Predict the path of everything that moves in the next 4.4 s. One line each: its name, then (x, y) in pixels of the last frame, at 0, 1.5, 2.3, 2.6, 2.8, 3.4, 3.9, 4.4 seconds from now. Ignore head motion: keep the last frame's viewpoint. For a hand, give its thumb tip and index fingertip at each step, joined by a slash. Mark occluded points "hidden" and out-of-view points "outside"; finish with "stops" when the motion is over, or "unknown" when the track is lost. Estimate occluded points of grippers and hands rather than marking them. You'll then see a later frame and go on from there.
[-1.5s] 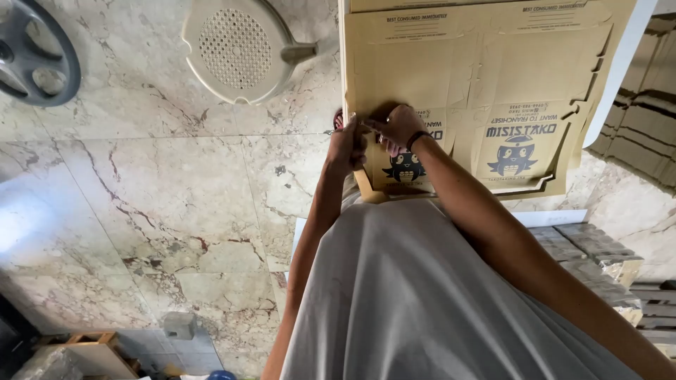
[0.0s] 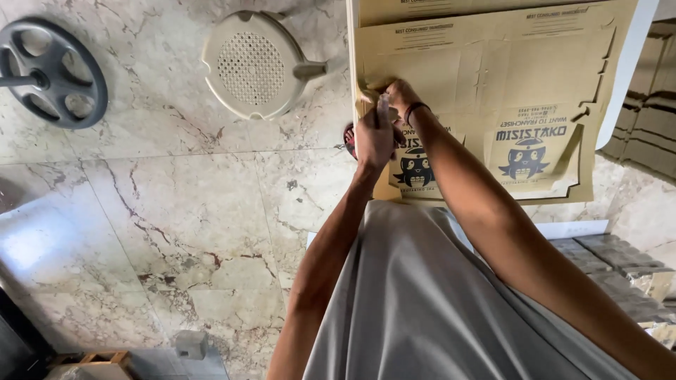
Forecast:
printed die-cut cardboard sheets: (481, 103) (479, 127) (477, 117) (478, 116) (477, 113) (476, 107) (468, 115) (482, 114)
left hand: (392, 113)/(400, 126) (388, 188)/(388, 184) (460, 127)/(442, 75) (456, 129)/(440, 76) (448, 129)/(438, 76) (444, 134)/(435, 82) (437, 131)/(430, 81) (491, 133)/(464, 143)
right hand: (383, 96)/(383, 101) (494, 150)/(488, 168) (478, 140)/(470, 161) (481, 137)/(467, 159) (483, 134)/(466, 153) (488, 141)/(473, 161) (473, 148)/(454, 166) (481, 171)/(487, 164)

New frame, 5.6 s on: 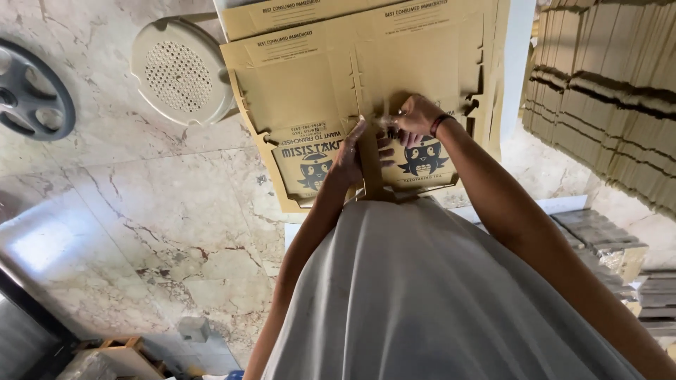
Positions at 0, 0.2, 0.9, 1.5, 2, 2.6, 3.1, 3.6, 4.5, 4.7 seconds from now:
printed die-cut cardboard sheets: (361, 108) (358, 105) (356, 103) (360, 94) (353, 109) (355, 106) (343, 132) (335, 170) (373, 119) (369, 112)
left hand: (365, 117)/(384, 132) (373, 116)/(382, 122) (358, 115)/(379, 123) (383, 108)/(392, 141) (389, 146)/(375, 148) (301, 63)/(278, 15) (266, 101)/(250, 82) (266, 206)/(247, 176) (420, 192)/(415, 177) (308, 188)/(312, 181)
right hand: (381, 116)/(395, 135) (368, 111)/(386, 125) (368, 117)/(382, 119) (348, 84)/(349, 81) (379, 87)/(382, 94) (380, 190)/(367, 187) (351, 210)/(348, 205) (385, 205)/(385, 197) (486, 190)/(534, 163) (453, 183)/(461, 172)

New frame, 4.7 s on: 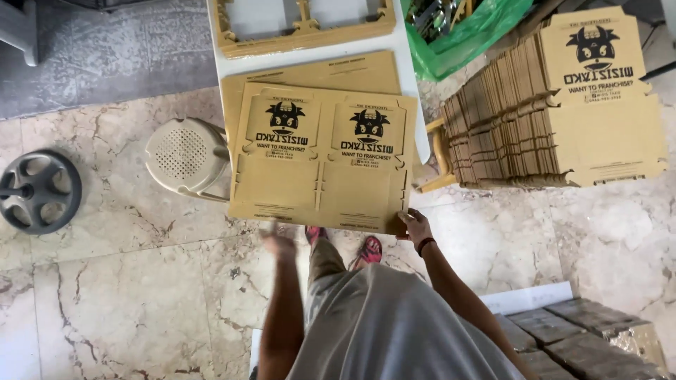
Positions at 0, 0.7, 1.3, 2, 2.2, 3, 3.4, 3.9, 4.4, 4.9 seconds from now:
printed die-cut cardboard sheets: (322, 156) (314, 143) (313, 140) (312, 142) (317, 140) (311, 138) (315, 135) (316, 139) (320, 138) (315, 147)
left hand: (270, 226)/(276, 224) (237, 218)/(233, 215) (237, 221)/(234, 219) (402, 182)/(375, 140) (399, 168)/(375, 140) (390, 190)/(377, 143) (389, 183)/(381, 148) (388, 196)/(385, 148) (373, 177)/(380, 154) (367, 199)/(372, 168)
right hand: (398, 212)/(406, 209) (406, 188)/(411, 191) (402, 187)/(402, 190) (399, 197)/(404, 201) (400, 196)/(404, 205) (399, 192)/(398, 197) (402, 183)/(404, 191) (397, 187)/(410, 204) (407, 181)/(394, 203) (356, 192)/(349, 211)

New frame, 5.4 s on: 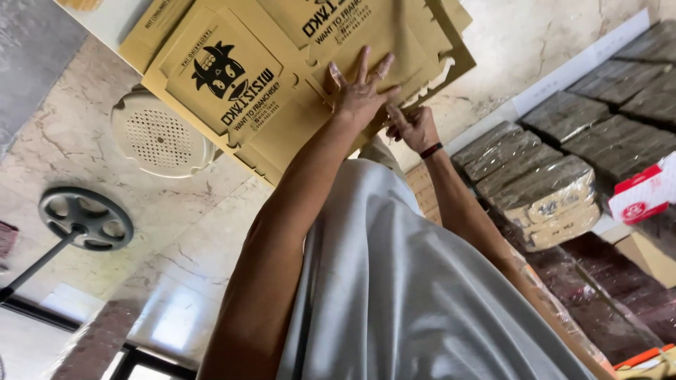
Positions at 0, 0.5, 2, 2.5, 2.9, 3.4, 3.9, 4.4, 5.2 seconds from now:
printed die-cut cardboard sheets: (301, 72) (299, 70) (297, 59) (300, 63) (302, 58) (294, 62) (303, 59) (314, 56) (296, 63)
printed cardboard box blanks: hidden hidden hidden hidden hidden hidden (343, 6) outside outside
left hand: (356, 101)/(402, 89) (361, 98)/(401, 78) (348, 99)/(387, 71) (355, 83)/(387, 46) (358, 95)/(384, 38) (387, 92)/(383, 61) outside outside/(399, 13) outside/(396, 17)
right hand: (388, 110)/(387, 130) (373, 133)/(371, 143) (356, 122)/(354, 140) (363, 122)/(363, 136) (364, 118)/(372, 147) (452, 52)/(435, 63) (427, 68)/(426, 51) (485, 24)/(467, 47) (434, 56)/(447, 73)

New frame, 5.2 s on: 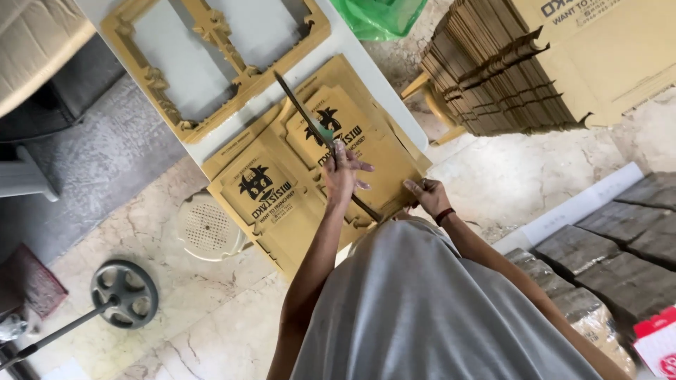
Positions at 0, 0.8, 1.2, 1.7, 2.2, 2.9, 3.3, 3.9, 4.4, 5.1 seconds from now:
printed die-cut cardboard sheets: (308, 182) (306, 184) (311, 184) (307, 174) (307, 174) (307, 174) (313, 187) (294, 206) (303, 200) (311, 201)
printed cardboard box blanks: (330, 146) (541, 13) outside (566, 27) (553, 25) (583, 9) hidden hidden hidden hidden
left hand: (340, 145)/(357, 161) (389, 134)/(390, 143) (414, 137)/(391, 127) outside outside (352, 190)/(322, 186) (293, 278)/(287, 277) (300, 286)/(291, 282) (295, 271)/(269, 270) (342, 225)/(299, 212)
right hand: (404, 184)/(415, 196) outside outside outside outside (596, 158)/(598, 164) (382, 220)/(378, 225) (347, 234)/(349, 236) (343, 235)/(344, 234) (346, 235)/(348, 238)

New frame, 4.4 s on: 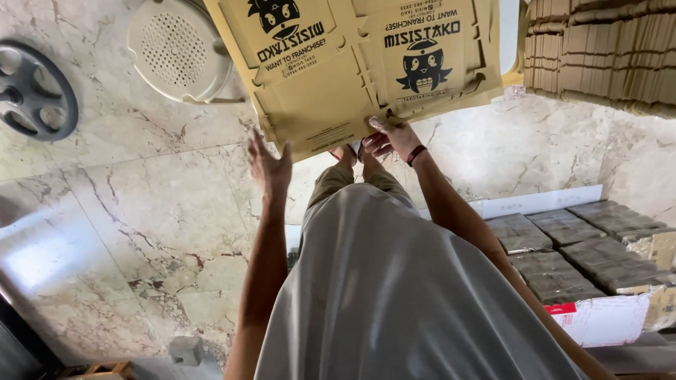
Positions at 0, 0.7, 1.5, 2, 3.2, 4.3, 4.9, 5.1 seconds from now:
printed die-cut cardboard sheets: (354, 47) (359, 57) (336, 52) (332, 37) (353, 52) (348, 43) (355, 49) (355, 47)
left hand: (293, 138)/(260, 123) (366, 111)/(324, 69) (376, 108)/(385, 111) (365, 110)/(375, 105) (382, 117)/(343, 65) (351, 123)/(344, 68) (341, 121)/(350, 70) (345, 130)/(349, 72)
right hand: (370, 120)/(367, 121) (374, 122)/(369, 127) (374, 125)/(378, 126) (373, 118)/(373, 124) (378, 114)/(379, 133) (371, 110)/(369, 126) (356, 125)/(355, 143) (358, 127)/(358, 145)

